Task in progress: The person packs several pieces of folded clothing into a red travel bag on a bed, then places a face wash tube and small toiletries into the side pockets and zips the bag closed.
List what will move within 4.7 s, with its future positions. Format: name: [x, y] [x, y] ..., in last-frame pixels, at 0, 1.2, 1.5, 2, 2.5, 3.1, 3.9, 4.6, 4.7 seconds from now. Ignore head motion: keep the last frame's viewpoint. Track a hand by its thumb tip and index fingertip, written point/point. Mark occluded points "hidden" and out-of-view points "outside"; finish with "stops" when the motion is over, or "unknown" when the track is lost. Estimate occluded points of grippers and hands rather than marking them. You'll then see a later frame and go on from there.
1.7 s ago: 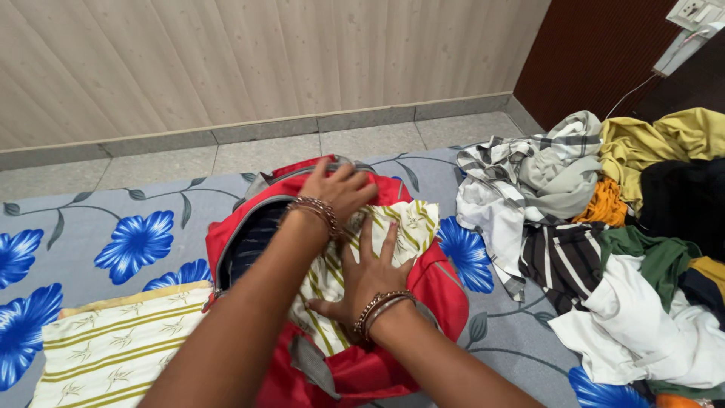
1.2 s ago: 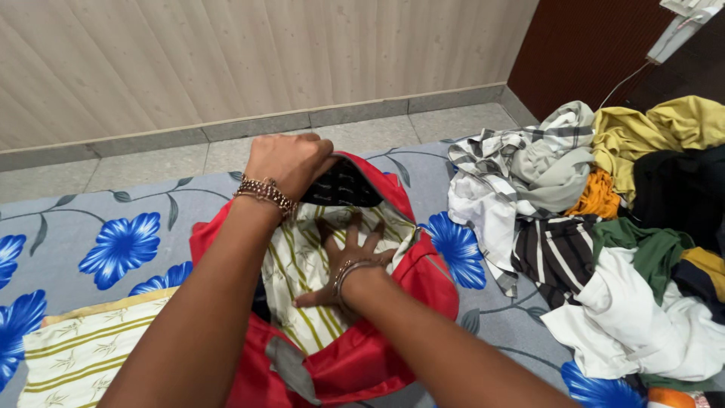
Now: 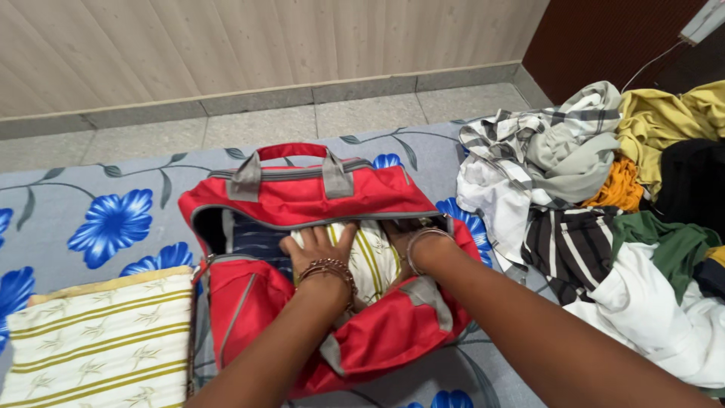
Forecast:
red travel bag: [328, 278] [328, 278] [328, 278] [328, 278] [328, 278] [328, 278] [406, 329] [379, 297] [383, 299]
white cloth with green stripes: [357, 261] [418, 219] [418, 219] [418, 219] hidden hidden hidden hidden hidden
white cloth with green stripes: [104, 346] [130, 337] [144, 326] [73, 268] [284, 223] [405, 272] [379, 262] [362, 260] [360, 263]
left hand: [347, 301]/[348, 219] [265, 309]/[210, 294] [248, 308]/[213, 286] [111, 267]/[107, 252] [221, 200]/[208, 156] [353, 237]/[351, 232] [311, 198]/[300, 197] [286, 252]/[272, 261] [283, 270]/[272, 279]
right hand: [395, 294]/[381, 215] [223, 283]/[221, 264] [234, 272]/[248, 252] [209, 237]/[220, 239] [386, 143]/[371, 159] [452, 83]/[406, 140] [359, 245]/[333, 227] [341, 241]/[355, 193] [333, 265]/[327, 220]

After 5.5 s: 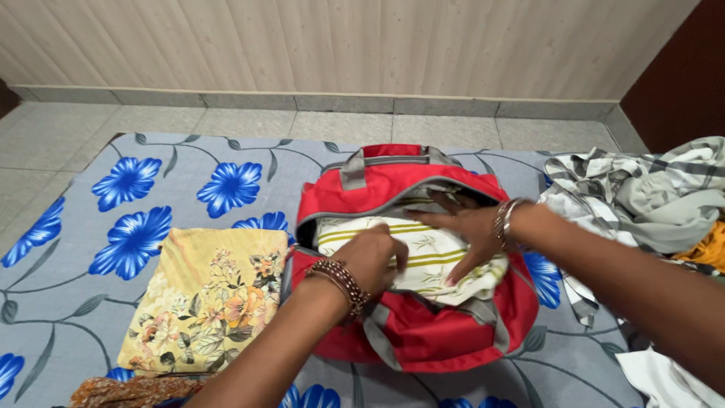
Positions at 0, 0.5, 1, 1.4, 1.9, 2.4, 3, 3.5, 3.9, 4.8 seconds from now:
red travel bag: [413, 289] [395, 287] [423, 267] [446, 195] stops
white cloth with green stripes: [413, 255] [391, 247] [406, 218] [435, 178] [447, 171] [436, 159] [442, 141] stops
yellow floral cloth: [210, 300] [210, 300] [210, 300] [210, 300] [210, 300] [210, 300] [210, 300] [262, 215] [232, 203] [472, 228]
left hand: [393, 289]/[404, 271] [364, 318]/[398, 221] [389, 286]/[413, 195] [399, 232]/[391, 144] [405, 214]/[402, 158] [396, 168]/[383, 142] [293, 160]/[294, 149] [208, 178]/[214, 165] [230, 173]/[215, 140] [417, 161]/[393, 122]
right hand: [459, 288]/[414, 217] [410, 292]/[407, 204] [440, 233]/[451, 226] [440, 254]/[434, 153] [453, 240]/[436, 149] [458, 210]/[468, 164] [310, 160]/[303, 149] [303, 212]/[325, 214] [245, 171]/[240, 155] [499, 149]/[486, 130]

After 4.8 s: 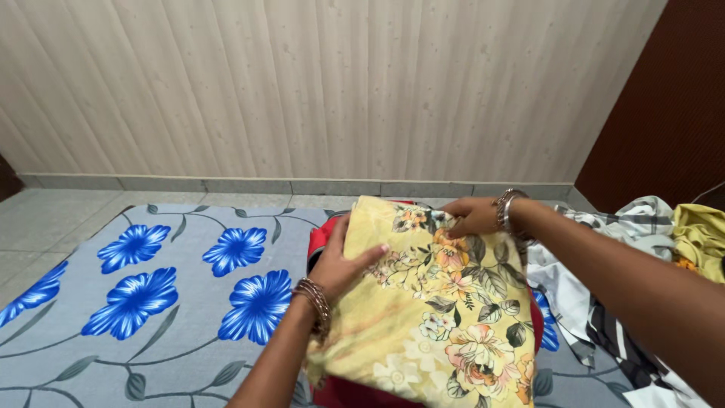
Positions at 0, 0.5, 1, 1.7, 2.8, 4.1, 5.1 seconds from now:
red travel bag: [328, 240] [319, 239] [418, 371] [398, 326] [439, 349] [420, 330] [423, 328]
yellow floral cloth: [428, 306] [418, 317] [412, 309] [409, 279] [433, 286] [415, 276] [399, 281]
left hand: [383, 251]/[362, 219] [331, 236]/[335, 245] [363, 208]/[373, 198] [341, 288]/[335, 297] [452, 313]/[451, 304] [455, 249]/[443, 283] [365, 274]/[367, 241]
right hand: [450, 236]/[440, 221] [376, 299]/[392, 248] [367, 303]/[367, 259] [368, 266]/[366, 223] [430, 297]/[395, 250] [517, 321]/[477, 294] [380, 318]/[366, 246]

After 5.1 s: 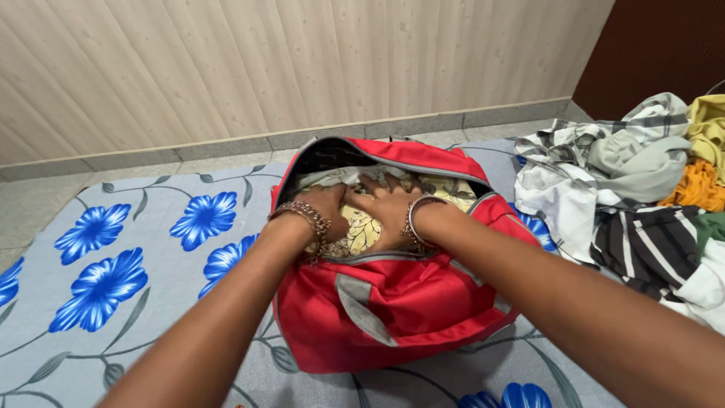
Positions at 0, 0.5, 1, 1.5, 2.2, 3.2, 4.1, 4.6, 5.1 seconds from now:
yellow floral cloth: [365, 221] [370, 228] [375, 213] [361, 198] [342, 205] stops
purple peacock-print clothing bundle: [196, 398] [196, 398] [196, 398] [196, 398] [224, 361] outside [230, 379] [386, 147] [455, 192]
left hand: [342, 222]/[342, 188] [349, 295]/[348, 202] [334, 259]/[343, 186] [340, 229]/[328, 192] [217, 356]/[197, 297] [188, 384]/[191, 316] [204, 333]/[217, 348] [322, 144]/[337, 150] [427, 220]/[439, 155]
right hand: [363, 266]/[341, 194] [421, 278]/[359, 210] [422, 256]/[387, 185] [424, 216]/[398, 179] [244, 329]/[262, 285] [268, 362]/[247, 308] [282, 322]/[283, 311] [443, 131]/[419, 144] [485, 141]/[436, 154]

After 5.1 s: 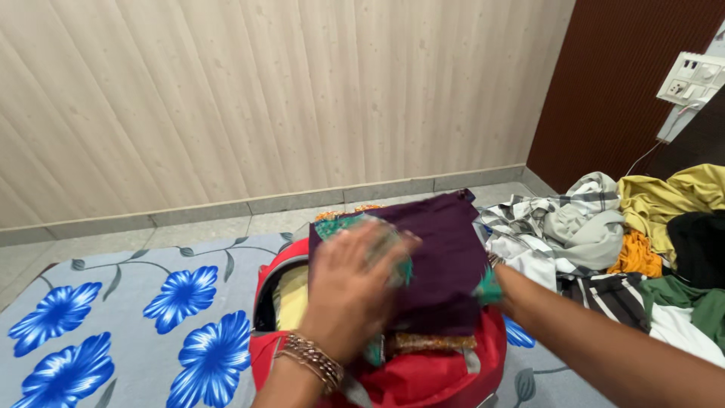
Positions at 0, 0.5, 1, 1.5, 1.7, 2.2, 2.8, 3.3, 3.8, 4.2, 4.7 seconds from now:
red travel bag: [391, 363] [391, 363] [392, 319] [380, 325] [385, 331] [381, 342] [355, 345] [370, 326] stops
purple peacock-print clothing bundle: [413, 266] [403, 295] [369, 258] [355, 263] [364, 255] [379, 276] [369, 262] [369, 258] [369, 258] [369, 258] hidden
orange patterned cloth: outside outside outside outside outside outside outside outside outside outside [363, 279]
left hand: [393, 289]/[400, 230] [435, 352]/[440, 293] [428, 277]/[405, 233] [413, 277]/[417, 242] [392, 304]/[411, 293] [301, 233]/[302, 226] [265, 272]/[280, 260] [221, 397]/[216, 377] outside [102, 389]/[145, 370] [302, 276]/[303, 256]
right hand: [444, 211]/[403, 221] [476, 198]/[435, 199] [436, 260]/[439, 252] [426, 265]/[445, 275] [399, 253]/[398, 241] [345, 308]/[350, 253] [350, 284]/[378, 233] [262, 385]/[275, 366] outside [251, 275]/[212, 281] [439, 211]/[432, 221]

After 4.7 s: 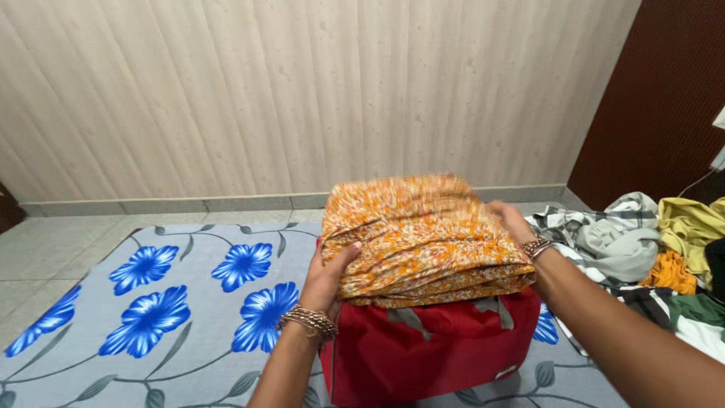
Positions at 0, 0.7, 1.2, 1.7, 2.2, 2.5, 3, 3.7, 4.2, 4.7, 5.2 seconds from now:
red travel bag: [431, 334] [428, 324] [429, 319] [445, 333] [451, 339] [431, 346] [406, 293] [445, 290] [465, 306] [452, 327] [438, 339]
orange patterned cloth: [421, 240] [418, 236] [425, 247] [461, 251] [474, 266] [447, 274] [389, 227] [413, 218] [461, 241] [464, 263] [436, 281]
left hand: [356, 244]/[355, 229] [360, 271]/[367, 265] [392, 275]/[381, 287] [425, 270]/[428, 245] [468, 328]/[486, 253] [454, 328]/[451, 251] [389, 264]/[408, 227] [436, 264]/[421, 261] [413, 259]/[388, 265] [447, 237]/[465, 216] [462, 250]/[470, 245]
right hand: [482, 208]/[474, 217] [412, 271]/[382, 221] [442, 308]/[416, 292] [481, 291]/[445, 284] [509, 300]/[521, 276] [490, 317]/[537, 322] [440, 274]/[434, 252] [479, 224]/[493, 229] [428, 280]/[414, 237] [440, 286]/[485, 235] [419, 291]/[455, 254]

